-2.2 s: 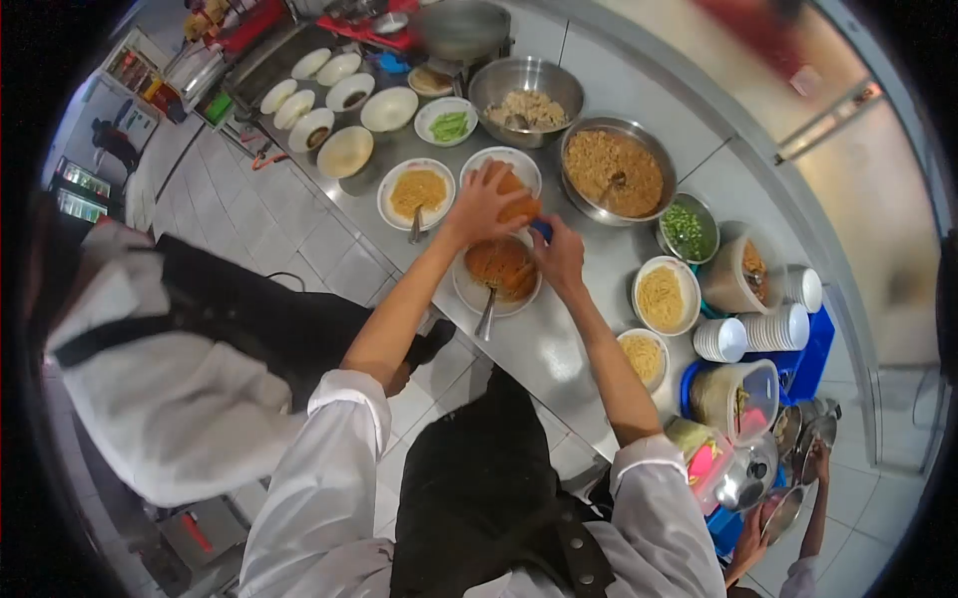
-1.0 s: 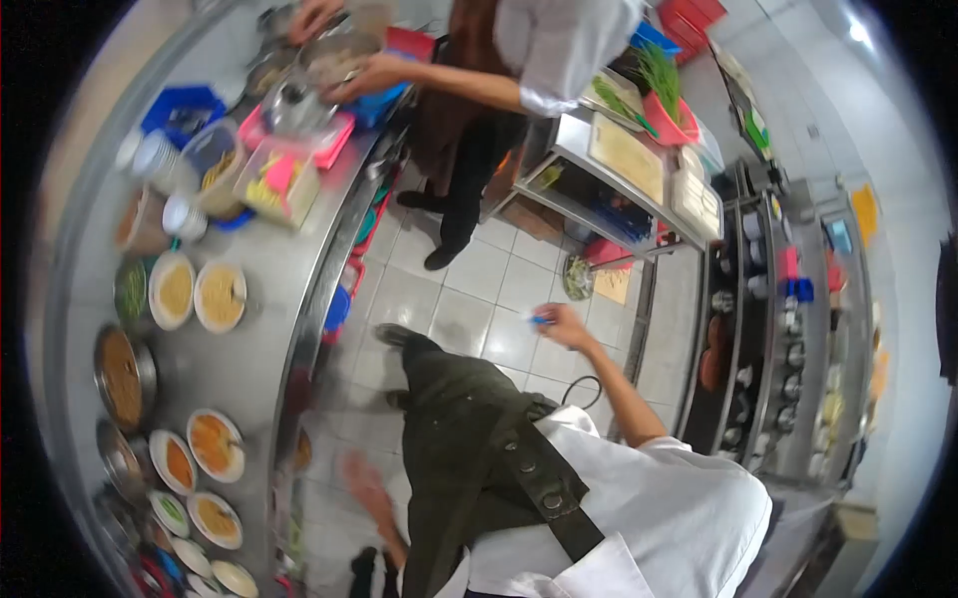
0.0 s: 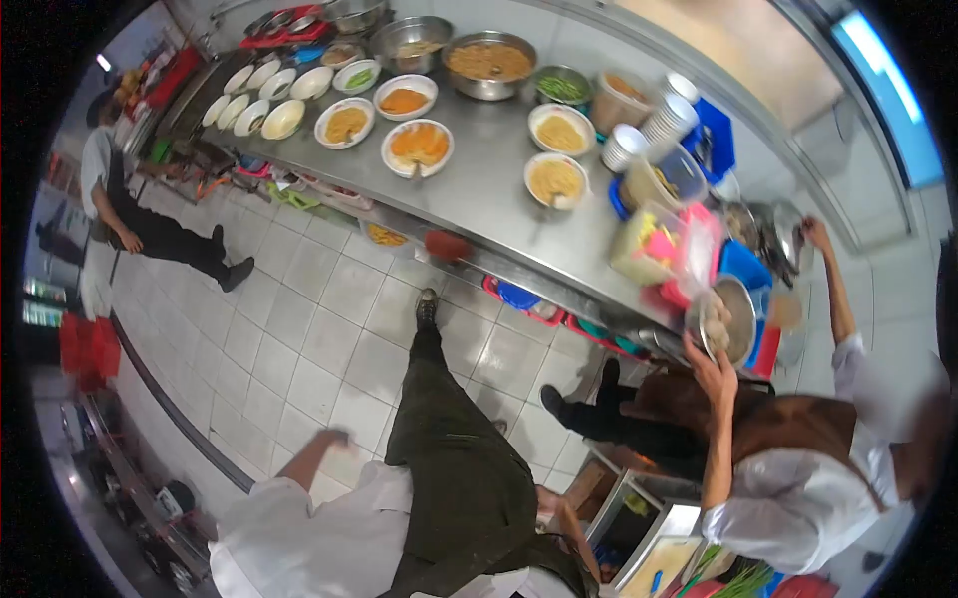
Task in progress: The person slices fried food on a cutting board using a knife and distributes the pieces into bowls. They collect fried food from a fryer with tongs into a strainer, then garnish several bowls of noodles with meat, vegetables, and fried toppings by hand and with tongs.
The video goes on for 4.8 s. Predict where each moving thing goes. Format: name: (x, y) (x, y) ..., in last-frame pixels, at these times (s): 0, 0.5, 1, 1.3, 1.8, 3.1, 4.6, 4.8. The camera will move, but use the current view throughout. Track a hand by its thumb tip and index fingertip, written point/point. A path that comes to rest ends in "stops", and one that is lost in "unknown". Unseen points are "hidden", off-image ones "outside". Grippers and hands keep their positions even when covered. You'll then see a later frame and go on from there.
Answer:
white bowl of seasoned noodles: (344, 124) (345, 122) (400, 142) (417, 134) stops
white bowl of sliced cutlet on rice: (418, 148) (418, 146) (495, 130) stops
metal spoon and fork set: hidden hidden hidden hidden (723, 114) (608, 161) (581, 136) (588, 116)
left hand: (363, 411)/(364, 409) (337, 136)/(332, 135) (374, 151)/(374, 137) (372, 174)/(379, 186) (670, 53)/(672, 64) (601, 124)/(609, 139) (551, 137)/(531, 119) (558, 132)/(544, 119)
right hand: (538, 476)/(527, 479) (438, 150)/(433, 150) (499, 131)/(499, 145) (716, 143)/(721, 146) (730, 130)/(723, 129) (613, 171)/(611, 178) (576, 143)/(583, 131) (582, 121)/(598, 110)

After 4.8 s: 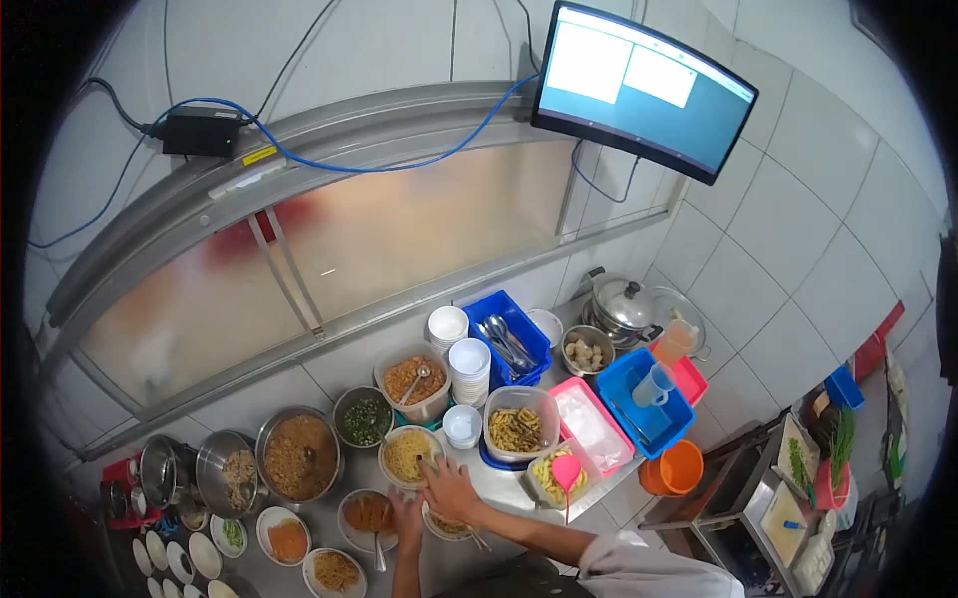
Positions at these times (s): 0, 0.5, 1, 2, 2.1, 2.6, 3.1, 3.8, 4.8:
left hand: (418, 496)/(393, 486) outside outside unknown
right hand: (427, 482)/(425, 458) outside outside unknown

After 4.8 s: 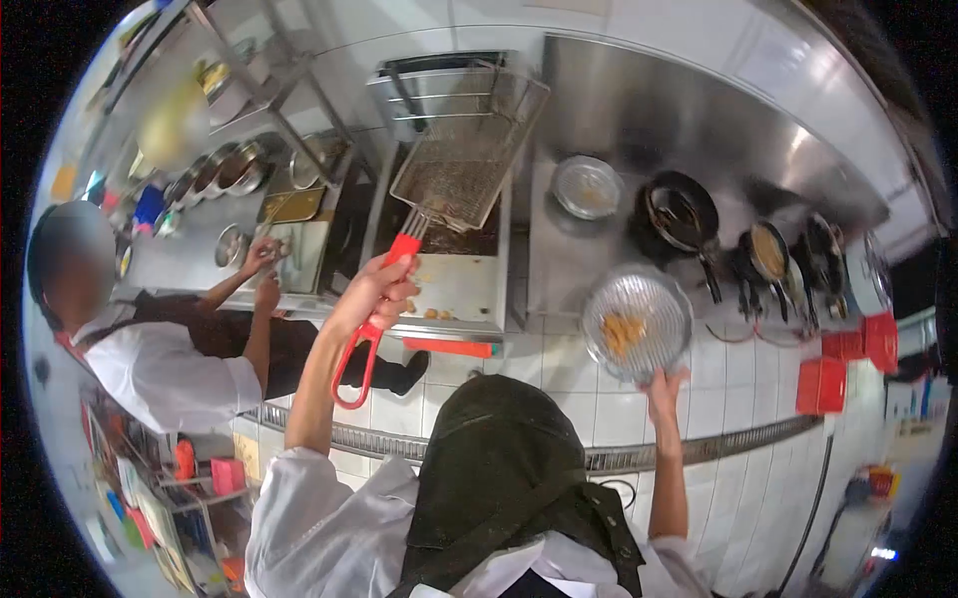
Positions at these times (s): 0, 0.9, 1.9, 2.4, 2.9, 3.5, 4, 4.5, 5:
round perforated metal strainer: (636, 324) (597, 300) (314, 576) outside outside outside stops
left hand: (408, 252)/(408, 266) (412, 212)/(425, 217) outside outside outside outside stops
right hand: (656, 361)/(673, 356) (636, 326)/(650, 306) (326, 567)/(304, 549) outside outside outside stops

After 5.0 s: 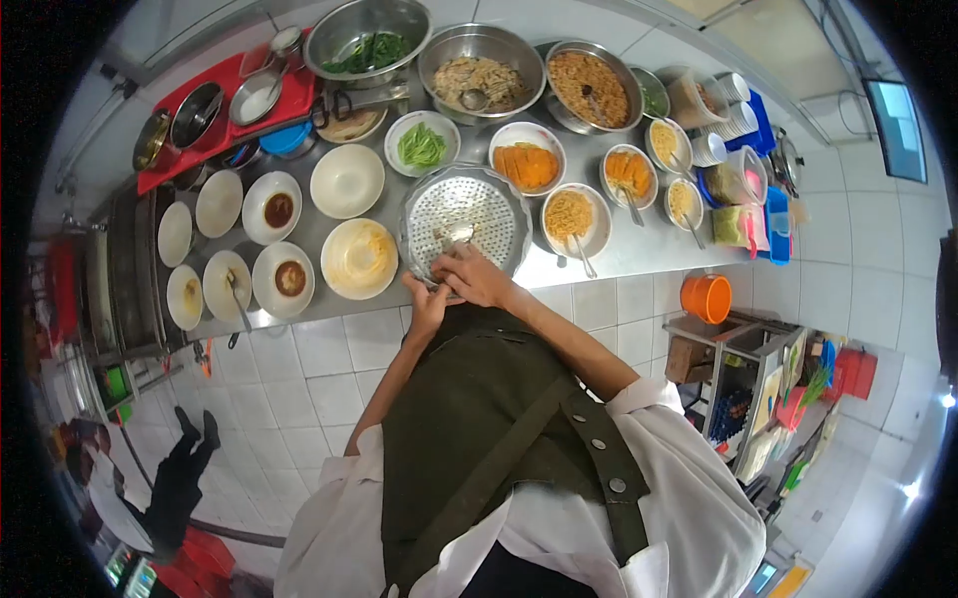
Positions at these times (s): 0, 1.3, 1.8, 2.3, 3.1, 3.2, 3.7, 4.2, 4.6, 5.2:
round perforated metal strainer: (464, 229) (468, 226) (472, 237) (499, 305) (521, 391) (521, 395) (513, 431) (484, 511) (467, 586) outside
left hand: (447, 278)/(424, 258) (466, 277)/(439, 288) (477, 288)/(451, 284) (518, 351)/(490, 351) (549, 417)/(534, 420) (548, 419)/(538, 421) (543, 443)/(534, 451) (515, 507)/(508, 509) (490, 577)/(492, 573) outside
right hand: (446, 273)/(439, 260) (555, 222)/(555, 209) (557, 219)/(560, 208) (584, 242)/(585, 233) (564, 236)/(560, 234) (561, 230)/(561, 230) (564, 213)/(566, 200) (495, 426)/(479, 419) (451, 500)/(458, 492) (341, 590)/(341, 587)

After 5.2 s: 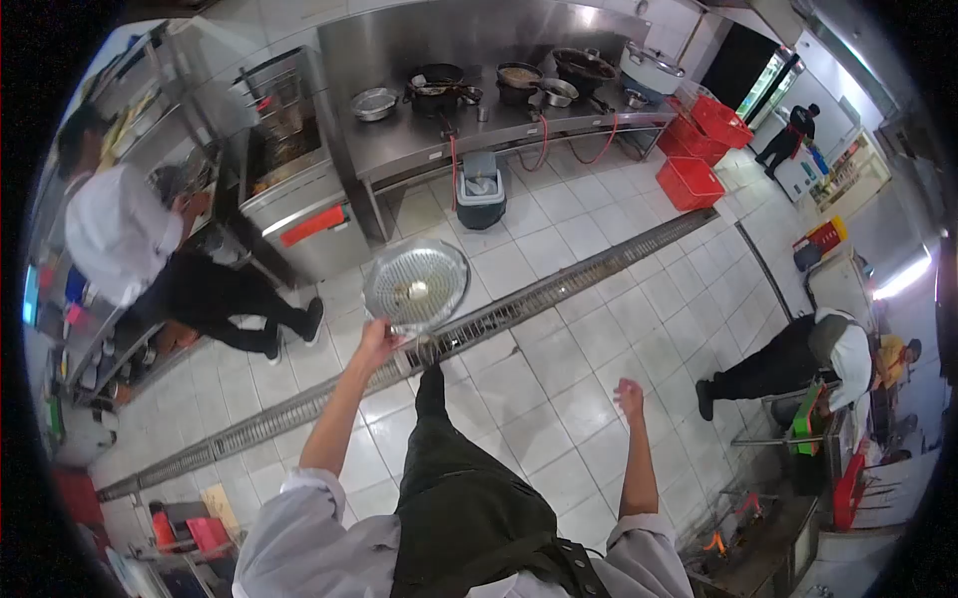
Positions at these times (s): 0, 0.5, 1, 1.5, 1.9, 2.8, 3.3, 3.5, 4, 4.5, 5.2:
round perforated metal strainer: (416, 287) (398, 130) (403, 120) hidden hidden hidden hidden hidden hidden hidden hidden
left hand: (388, 311)/(394, 309) (386, 142)/(390, 149) (435, 145)/(432, 149) (469, 233)/(466, 228) (523, 323)/(524, 306) (577, 597)/(582, 592) outside outside unknown
right hand: (617, 378)/(614, 376) (477, 371)/(479, 369) (519, 351)/(518, 357) unknown

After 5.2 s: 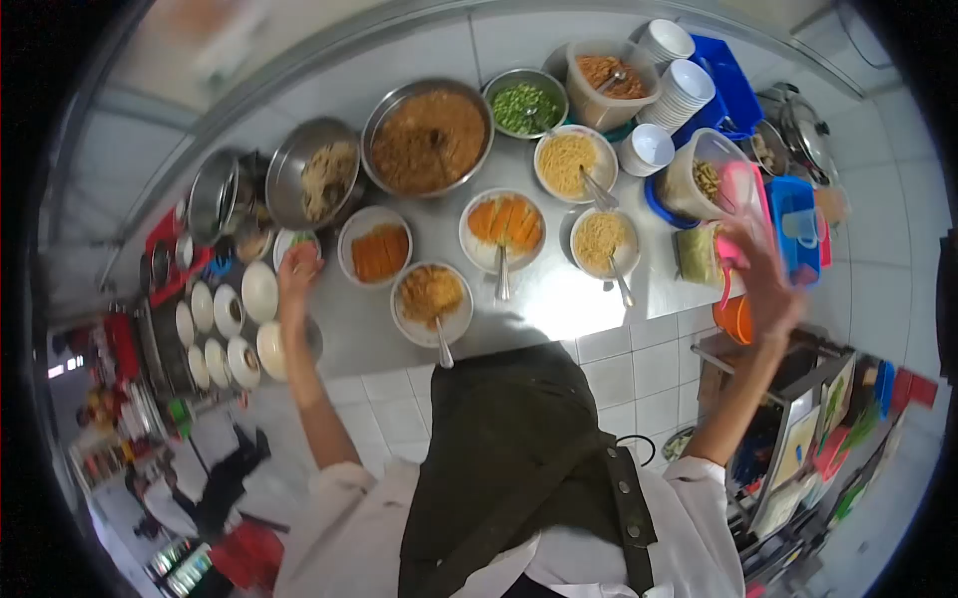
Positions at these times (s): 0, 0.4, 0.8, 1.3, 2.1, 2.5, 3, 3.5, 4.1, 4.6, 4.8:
white bowl of sliced cutlet on noodles: (374, 247) (374, 247) (371, 248) (365, 256) (365, 256) (365, 256) (365, 256) (365, 256) (365, 256) (363, 260) (359, 267)
metal spoon and fork set: hidden hidden hidden hidden (767, 109) (608, 149) (558, 263) (548, 258) (398, 291) (367, 258) (365, 281)
left hand: (296, 252)/(298, 241) (365, 277)/(357, 279) (348, 274)/(340, 262) (341, 265)/(332, 254) (765, 88)/(741, 63) (614, 135)/(603, 110) (510, 204)/(539, 206) (499, 206)/(535, 203) (352, 278)/(374, 265) (344, 290)/(330, 277) (341, 293)/(331, 279)
right hand: (799, 275)/(746, 218) (517, 285)/(526, 286) (521, 262)/(524, 256) (746, 103)/(746, 100) (779, 113)/(778, 113) (722, 150)/(719, 146) (702, 157)/(702, 152) (797, 199)/(795, 193) (416, 291)/(416, 280) (368, 244)/(371, 241) (369, 269)/(371, 269)

